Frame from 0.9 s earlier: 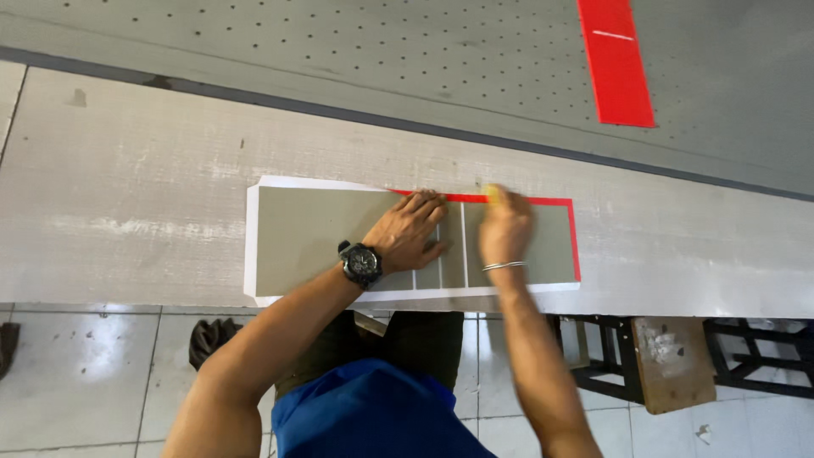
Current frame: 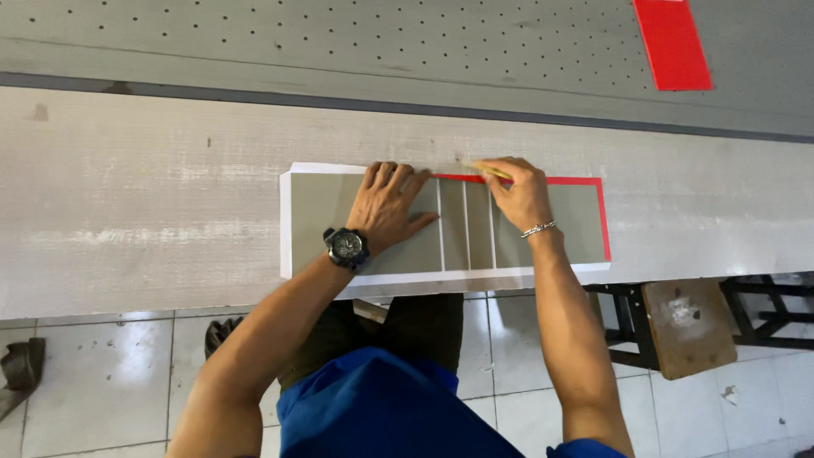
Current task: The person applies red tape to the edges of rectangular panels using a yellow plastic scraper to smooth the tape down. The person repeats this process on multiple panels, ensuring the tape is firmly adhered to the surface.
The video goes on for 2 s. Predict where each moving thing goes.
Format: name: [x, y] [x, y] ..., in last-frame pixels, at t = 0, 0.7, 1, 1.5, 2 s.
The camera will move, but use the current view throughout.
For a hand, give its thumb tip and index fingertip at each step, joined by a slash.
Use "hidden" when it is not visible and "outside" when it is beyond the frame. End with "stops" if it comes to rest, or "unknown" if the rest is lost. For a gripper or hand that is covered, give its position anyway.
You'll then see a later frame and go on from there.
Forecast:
yellow plastic scraper: [491, 170] [464, 186] [499, 209] [435, 187] [395, 195]
left hand: [436, 217]/[426, 174] [432, 215]/[429, 180] [423, 221]/[422, 183] [414, 229]/[417, 191] [373, 216]/[358, 180]
right hand: [485, 173]/[476, 163] [471, 190]/[459, 181] [495, 217]/[487, 207] [440, 198]/[430, 182] [401, 200]/[384, 194]

